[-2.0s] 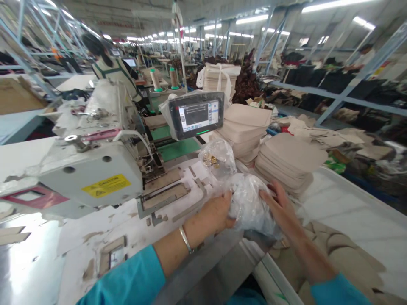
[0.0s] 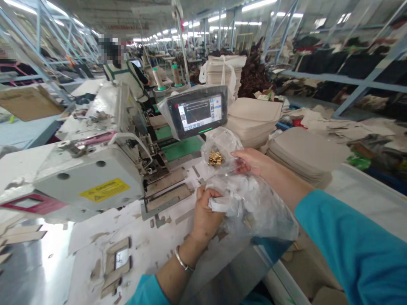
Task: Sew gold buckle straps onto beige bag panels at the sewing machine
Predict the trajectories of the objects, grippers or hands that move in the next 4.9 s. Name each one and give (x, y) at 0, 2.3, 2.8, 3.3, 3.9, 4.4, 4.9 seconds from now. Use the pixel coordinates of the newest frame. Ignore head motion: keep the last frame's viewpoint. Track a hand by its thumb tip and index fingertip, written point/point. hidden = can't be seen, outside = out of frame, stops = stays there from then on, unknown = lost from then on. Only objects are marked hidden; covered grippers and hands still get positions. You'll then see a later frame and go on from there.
clear plastic bag of paper-wrapped buckles: (258, 208) (256, 214) (256, 214) (255, 198) (255, 202) (260, 203) (257, 197)
crumpled white wrapping paper: (224, 201) (233, 159) (337, 117) (276, 249) (272, 246) (262, 252) (257, 229)
left hand: (223, 206)/(219, 201) (229, 154)/(232, 157) (222, 166)/(228, 169) (242, 214)/(248, 197) (243, 217)/(241, 207) (246, 221)/(242, 193) (237, 206)/(235, 191)
right hand: (231, 158)/(232, 159) (240, 162)/(237, 149) (308, 130)/(280, 138) (282, 242)/(263, 224) (296, 247)/(277, 242) (278, 245)/(269, 243) (277, 227)/(251, 205)

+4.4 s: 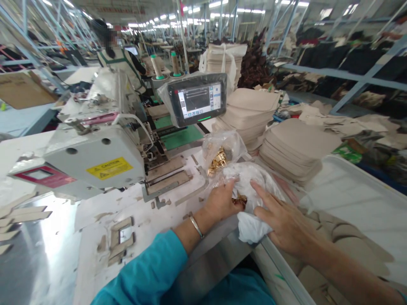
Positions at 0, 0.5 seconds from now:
crumpled white wrapping paper: (253, 227) (249, 207)
left hand: (240, 203)/(237, 178) (232, 189)/(231, 176)
right hand: (267, 220)/(259, 219) (268, 204)/(244, 186)

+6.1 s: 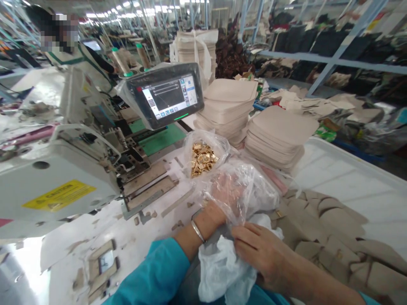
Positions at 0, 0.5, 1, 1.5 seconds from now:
crumpled white wrapping paper: (228, 269) (239, 251) (236, 253) (237, 266)
right hand: (242, 258)/(239, 262) (248, 250)/(251, 249) (244, 251)/(245, 249) (246, 261)/(239, 252)

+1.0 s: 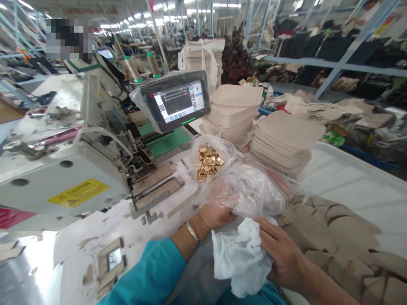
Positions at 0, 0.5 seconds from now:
crumpled white wrapping paper: (242, 256) (243, 269)
right hand: (250, 254)/(251, 252) (252, 263)/(244, 254)

